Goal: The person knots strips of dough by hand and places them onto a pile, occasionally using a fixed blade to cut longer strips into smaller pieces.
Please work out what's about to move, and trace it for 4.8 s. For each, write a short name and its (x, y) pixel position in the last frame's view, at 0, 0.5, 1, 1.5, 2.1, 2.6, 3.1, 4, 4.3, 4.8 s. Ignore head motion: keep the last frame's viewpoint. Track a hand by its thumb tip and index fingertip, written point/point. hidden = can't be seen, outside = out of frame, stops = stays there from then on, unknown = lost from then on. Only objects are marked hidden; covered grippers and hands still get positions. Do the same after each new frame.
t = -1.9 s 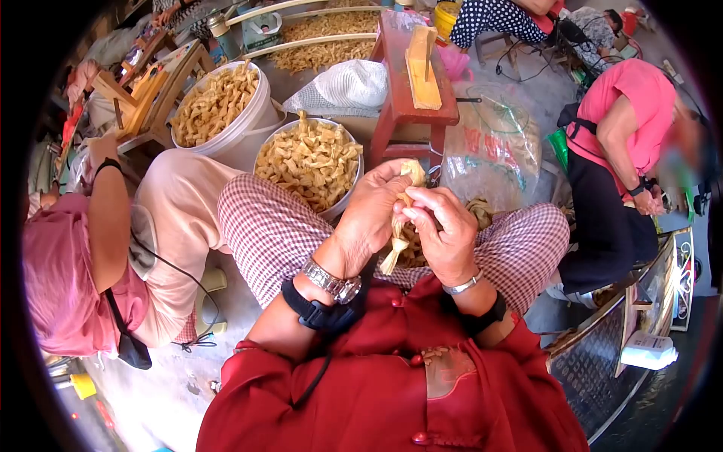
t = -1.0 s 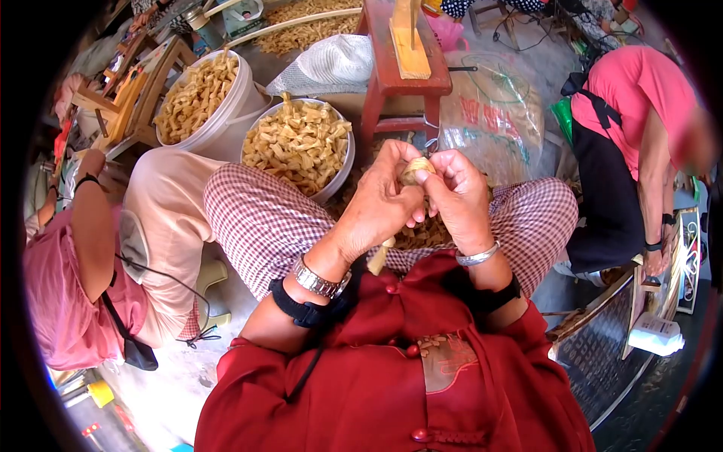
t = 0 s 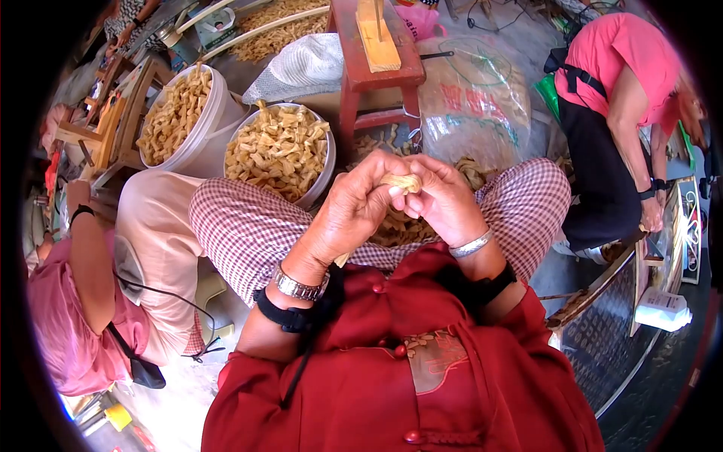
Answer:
short dough strip: (402, 182) (411, 184) (419, 176) (413, 178) (408, 175) (385, 27) (383, 21) (361, 25) (370, 23) (373, 22)
small dough knot: hidden hidden hidden hidden hidden hidden hidden (409, 20) (379, 52) (379, 52)
left hand: (400, 187)/(407, 178) (404, 204)/(422, 174) (402, 203)/(413, 171) (401, 187)/(403, 176) (391, 181)/(387, 183) (369, 25)/(366, 29) (371, 16)/(368, 20) (354, 16)/(354, 23) (365, 13)/(366, 18) (362, 8)/(364, 15)
right hand: (418, 162)/(401, 172) (435, 152)/(427, 163) (455, 145)/(444, 151) (432, 149)/(401, 167) (422, 163)/(424, 161) (402, 19)/(402, 21) (399, 15)/(401, 18) (391, 23)/(397, 34) (399, 8)/(396, 26) (394, 18)/(391, 21)

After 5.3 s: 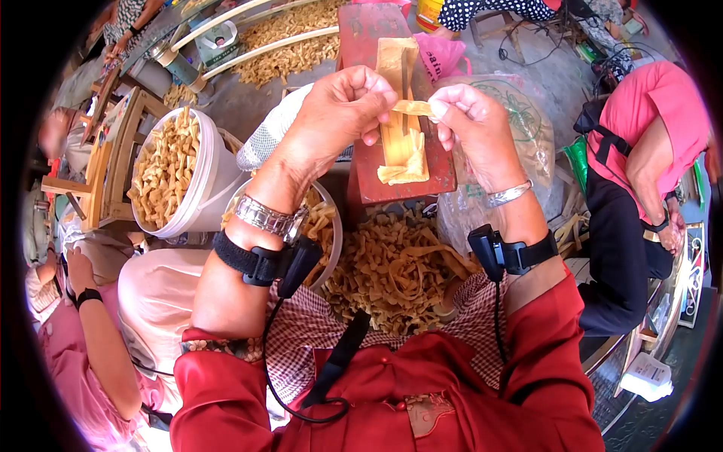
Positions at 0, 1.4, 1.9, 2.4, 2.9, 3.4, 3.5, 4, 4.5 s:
short dough strip: (411, 108) (381, 265) hidden hidden hidden hidden hidden hidden hidden
long dough strip: hidden (413, 275) (407, 268) (412, 257) (423, 284) (428, 283) (432, 282) (452, 334) (459, 379)
left hand: (393, 95)/(392, 101) (369, 265)/(373, 251) (380, 272)/(386, 247) (382, 271)/(389, 247) (425, 247)/(419, 228) (437, 244)/(441, 251) (434, 239)/(440, 244) (421, 240)/(437, 257) (376, 212)/(410, 227)
right hand: (434, 104)/(431, 102) (445, 246)/(445, 254) (433, 254)/(435, 254) (415, 242)/(422, 254) (432, 255)/(428, 259) (408, 301)/(409, 288) (417, 298)/(422, 286) (483, 271)/(456, 260) (503, 315)/(503, 295)

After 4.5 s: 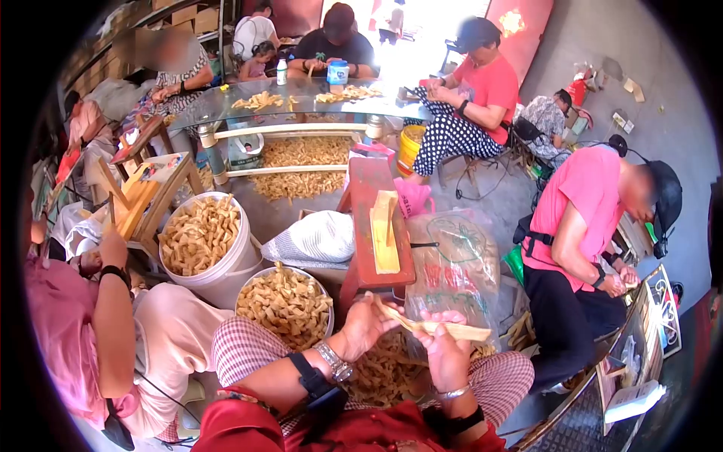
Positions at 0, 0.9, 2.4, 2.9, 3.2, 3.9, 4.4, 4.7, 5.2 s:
long dough strip: (424, 328) (411, 327) (401, 273) (404, 286) (412, 290) (395, 286) (407, 273) (412, 262) (412, 253)
left hand: (369, 290)/(389, 300) (408, 329)/(397, 332) (393, 286)/(409, 261) (406, 279)/(410, 262) (399, 271)/(419, 288) (389, 271)/(409, 294) (378, 258)/(399, 276) (395, 258)/(403, 271) (381, 250)/(381, 256)
right hand: (446, 323)/(444, 314) (421, 311)/(403, 321) (409, 269)/(393, 271) (405, 274)/(395, 276) (423, 275)/(407, 277) (412, 296)/(404, 308) (418, 298)/(421, 312) (417, 287)/(418, 301) (421, 285)/(423, 295)

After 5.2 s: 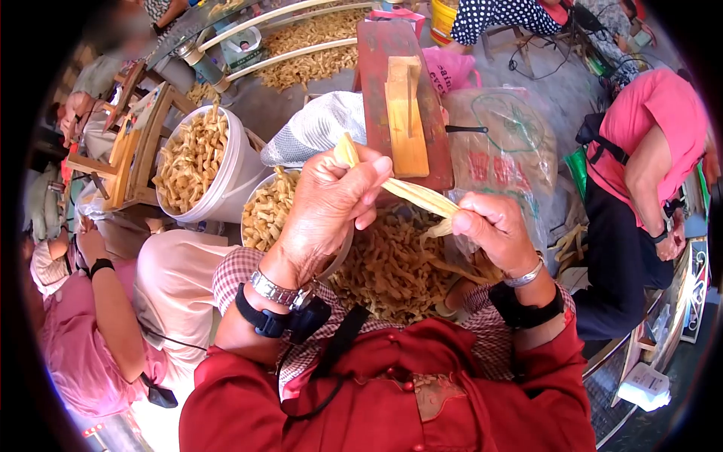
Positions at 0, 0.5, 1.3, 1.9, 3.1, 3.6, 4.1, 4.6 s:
long dough strip: (423, 198) (433, 103) (408, 242) (421, 204) (428, 193) (416, 192) (436, 102) (463, 166)
left hand: (382, 160)/(384, 170) (399, 81)/(397, 91) (433, 211)/(436, 237) (414, 191)/(412, 184) (372, 135)/(413, 159) (403, 168)/(405, 176) (386, 78)/(390, 85) (402, 174)/(374, 192)
right hand: (454, 217)/(458, 228) (459, 108)/(463, 123) (353, 321)/(368, 315) (433, 184)/(418, 201) (456, 193)/(457, 200) (422, 204)/(420, 215) (460, 111)/(460, 121) (474, 122)/(467, 144)

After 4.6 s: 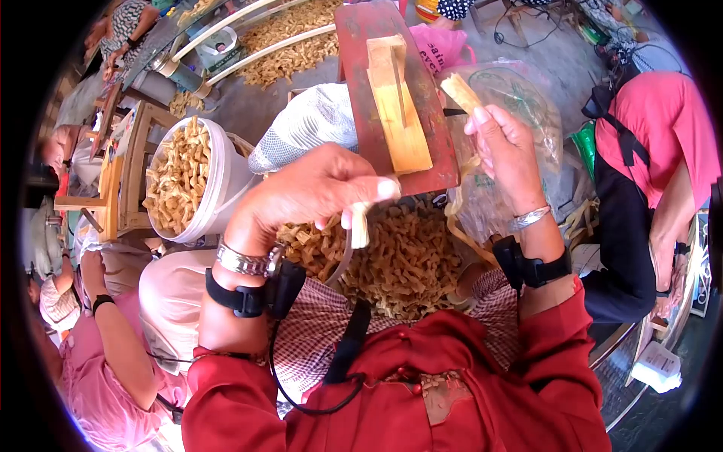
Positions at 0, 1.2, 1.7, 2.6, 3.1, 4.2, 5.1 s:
long dough strip: (469, 164) (476, 133) (467, 159) (476, 240) (433, 286) (441, 308) (430, 256)
wooden block with fixed blade: (398, 106) (407, 123) (407, 128) stops
left hand: (400, 186)/(369, 208) (432, 159)/(389, 70) (431, 165)/(377, 82) (428, 233)/(428, 229) (446, 284)/(433, 269) (448, 274)/(458, 294) (407, 228)/(409, 230)
right hand: (479, 111)/(472, 138) (481, 124)/(472, 147) (480, 161)/(460, 164) (408, 342)/(409, 328) (444, 258)/(419, 265) (468, 290)/(457, 257) (452, 270)/(447, 263)

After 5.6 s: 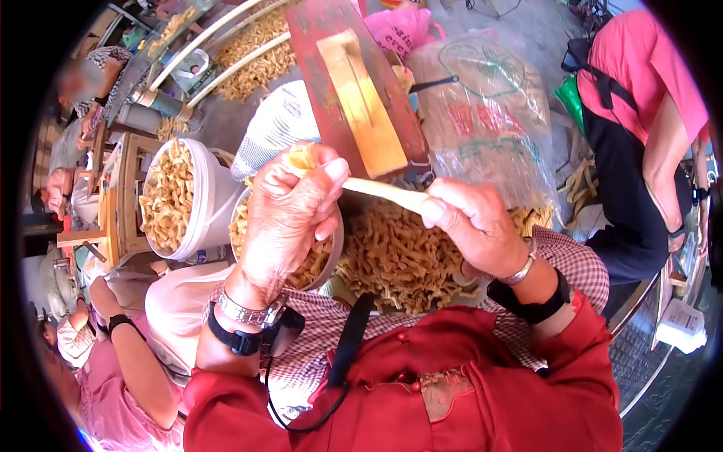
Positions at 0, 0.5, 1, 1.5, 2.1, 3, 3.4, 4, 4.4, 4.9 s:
long dough strip: (390, 193) (378, 83) (414, 236) (394, 213) (394, 219) (396, 179) (395, 200) (377, 133) (379, 84) (410, 238)
left hand: (339, 161)/(339, 165) (333, 70)/(334, 80) (387, 217)/(381, 252) (377, 215)/(374, 204) (408, 230)/(400, 175) (346, 168)/(363, 176) (374, 187)/(376, 183) (317, 114)/(326, 116) (329, 77)/(334, 85) (386, 205)/(387, 244)
right hand: (430, 202)/(435, 215) (410, 84)/(416, 87) (340, 318)/(352, 305) (407, 189)/(406, 195) (409, 212)/(407, 204) (412, 207)/(417, 203) (394, 223)/(395, 211) (416, 143)/(424, 160) (398, 82)/(404, 85) (330, 327)/(348, 314)

